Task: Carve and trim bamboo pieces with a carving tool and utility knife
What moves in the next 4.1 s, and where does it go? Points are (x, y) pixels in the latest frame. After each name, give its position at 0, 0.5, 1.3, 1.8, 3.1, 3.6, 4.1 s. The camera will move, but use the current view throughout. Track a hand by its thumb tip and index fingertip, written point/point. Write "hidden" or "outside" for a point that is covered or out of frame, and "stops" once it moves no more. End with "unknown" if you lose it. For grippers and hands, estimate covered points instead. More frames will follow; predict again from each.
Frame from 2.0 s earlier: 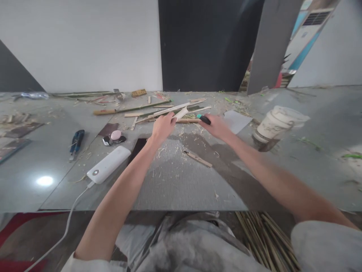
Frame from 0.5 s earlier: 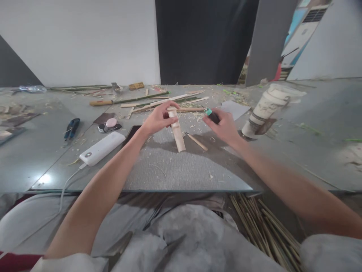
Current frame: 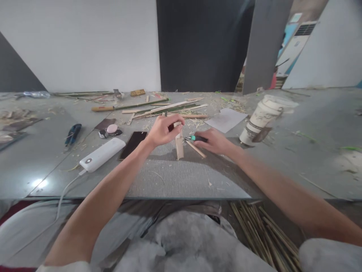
black and green utility knife: (197, 138) (201, 137) (204, 136) (207, 138) (205, 136) stops
left hand: (180, 124)/(183, 127) (183, 126)/(191, 127) (187, 128)/(196, 127) (185, 126)/(194, 125) (184, 129)/(199, 121) (186, 130)/(199, 123) (184, 127)/(196, 123)
right hand: (190, 142)/(198, 144) (194, 140)/(202, 143) (198, 141)/(212, 148) (200, 141)/(213, 145) (199, 142)/(213, 147) (198, 143)/(215, 148) (201, 140)/(216, 147)

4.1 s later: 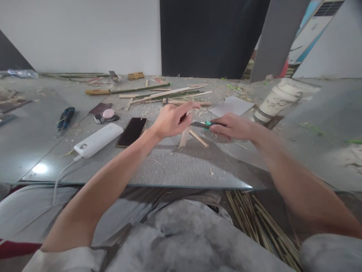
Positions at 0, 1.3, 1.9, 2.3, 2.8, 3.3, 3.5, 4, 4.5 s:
flat pale bamboo piece: (186, 132) (186, 132) (186, 132) (187, 130) (186, 130) (185, 125) (186, 128) (184, 117) (184, 118)
black and green utility knife: (210, 124) (209, 124) (209, 124) (206, 132) (206, 129) (207, 133) stops
left hand: (188, 114)/(201, 110) (190, 111)/(203, 110) (190, 112)/(204, 111) (189, 110)/(203, 109) (189, 110)/(203, 107) (188, 113)/(197, 94) (185, 118)/(196, 97) (185, 107)/(190, 95) (183, 110)/(191, 94)
right hand: (204, 129)/(220, 137) (200, 132)/(215, 139) (202, 128)/(214, 136) (199, 136)/(212, 140) (200, 134)/(213, 138) (201, 141)/(214, 139) (201, 142)/(214, 138) stops

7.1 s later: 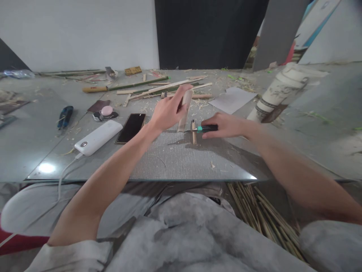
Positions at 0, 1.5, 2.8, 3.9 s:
black and green utility knife: (204, 128) (203, 129) (203, 129) (203, 118)
right hand: (197, 139)/(209, 135) (197, 139)/(209, 135) (197, 139)/(209, 135) (199, 119)/(209, 125)

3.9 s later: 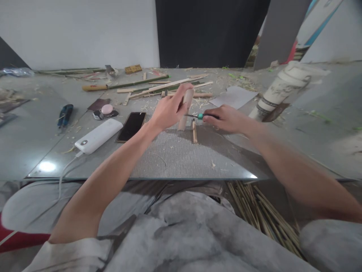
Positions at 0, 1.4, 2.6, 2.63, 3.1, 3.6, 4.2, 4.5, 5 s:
flat pale bamboo piece: (185, 110) (184, 110) (185, 110) (185, 110) (180, 101) (169, 93) (179, 107) (180, 110) (180, 111)
black and green utility knife: (204, 116) (200, 125) (206, 130) (206, 130) (206, 130) (193, 133) (202, 120) (202, 114) (199, 116)
left hand: (185, 102)/(192, 90) (186, 100)/(191, 91) (184, 101)/(189, 84) (184, 101)/(189, 83) (177, 92)/(179, 76) (162, 87)/(161, 65) (182, 95)/(183, 88) (183, 95)/(183, 93) (182, 97)/(182, 95)
right hand: (200, 118)/(210, 124) (194, 128)/(207, 132) (195, 127)/(216, 134) (195, 127)/(216, 134) (195, 130)/(216, 135) (190, 139)/(190, 137) (200, 124)/(204, 126) (198, 118)/(203, 120) (196, 119)/(197, 121)

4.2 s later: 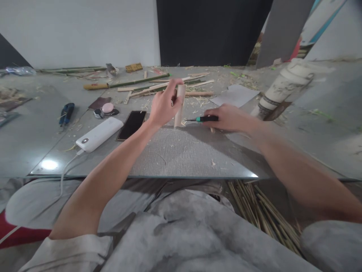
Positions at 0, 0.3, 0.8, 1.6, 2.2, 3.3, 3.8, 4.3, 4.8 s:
black and green utility knife: (203, 119) (202, 113) (199, 115) (199, 113) (196, 121) (198, 112) (198, 115) (196, 121) (197, 117)
left hand: (183, 94)/(183, 86) (184, 93)/(184, 92) (182, 96)/(182, 93) stops
right hand: (200, 123)/(205, 125) (199, 116)/(204, 119) (196, 117)/(197, 120) (196, 117)/(198, 119) (194, 123)/(197, 126) (195, 113)/(198, 118) (194, 118)/(200, 121) (195, 122)/(200, 125) (194, 118)/(196, 121)

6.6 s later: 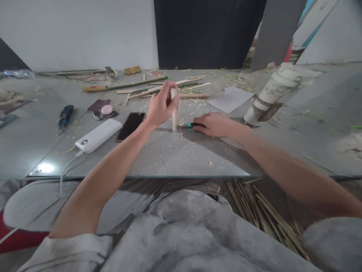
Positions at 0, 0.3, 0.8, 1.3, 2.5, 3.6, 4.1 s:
flat pale bamboo piece: (175, 110) (175, 109) (176, 110) (176, 110) (177, 110) (183, 109) (185, 114)
black and green utility knife: (193, 125) (195, 122) (195, 125) (195, 127) (195, 127) (209, 101) (213, 95)
left hand: (178, 96)/(177, 92) (179, 96)/(177, 93) (179, 96)/(178, 92) (179, 99)/(180, 92) (186, 104)/(179, 91) (189, 115)/(189, 95) (179, 113)/(183, 103)
right hand: (192, 127)/(195, 129) (194, 125)/(197, 127) (194, 126)/(198, 129) (194, 128)/(198, 131) (193, 130)/(196, 132) (202, 104)/(203, 109) (205, 97)/(216, 106)

